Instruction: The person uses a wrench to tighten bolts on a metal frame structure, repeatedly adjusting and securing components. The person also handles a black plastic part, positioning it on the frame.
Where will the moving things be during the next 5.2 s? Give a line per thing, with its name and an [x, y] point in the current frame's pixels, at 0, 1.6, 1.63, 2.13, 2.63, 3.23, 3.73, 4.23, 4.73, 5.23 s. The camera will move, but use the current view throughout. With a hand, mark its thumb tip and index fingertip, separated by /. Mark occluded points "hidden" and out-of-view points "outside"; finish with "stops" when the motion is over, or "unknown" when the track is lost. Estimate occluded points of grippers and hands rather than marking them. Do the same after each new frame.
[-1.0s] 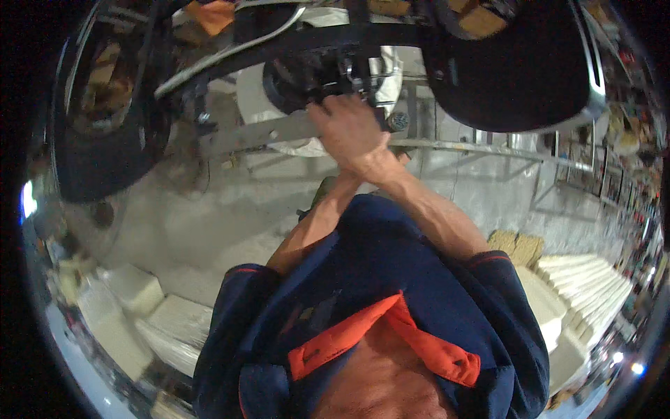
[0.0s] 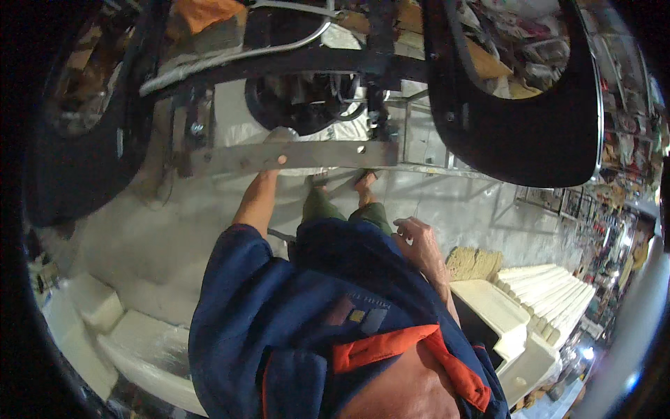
small metal bolt: hidden [354, 172] [356, 169] [383, 132] [380, 129] [378, 133] hidden hidden hidden hidden
left hand: [286, 143]/[284, 137] [352, 176]/[350, 176] [354, 173]/[352, 173] [357, 164]/[353, 140] [345, 148]/[339, 135] [346, 148]/[343, 134] [347, 150]/[343, 135] [347, 159]/[341, 142] [352, 155]/[344, 136] [338, 147]/[338, 134]
right hand: [397, 237]/[396, 223] [362, 178]/[358, 175] [365, 175]/[361, 172] [384, 137]/[384, 132] [383, 137]/[380, 131] [383, 139]/[378, 136] [349, 140]/[350, 140] [314, 134]/[321, 132] [376, 137]/[371, 134] [376, 139]/[375, 136]

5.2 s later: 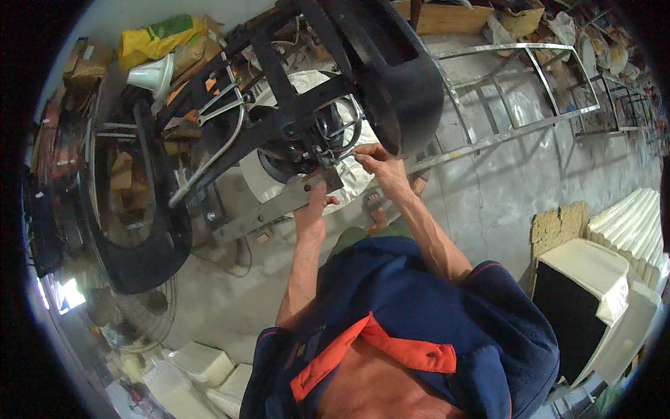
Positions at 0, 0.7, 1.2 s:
right hand: [359, 158]/[358, 155] [353, 147]/[355, 151] [352, 145]/[355, 153]

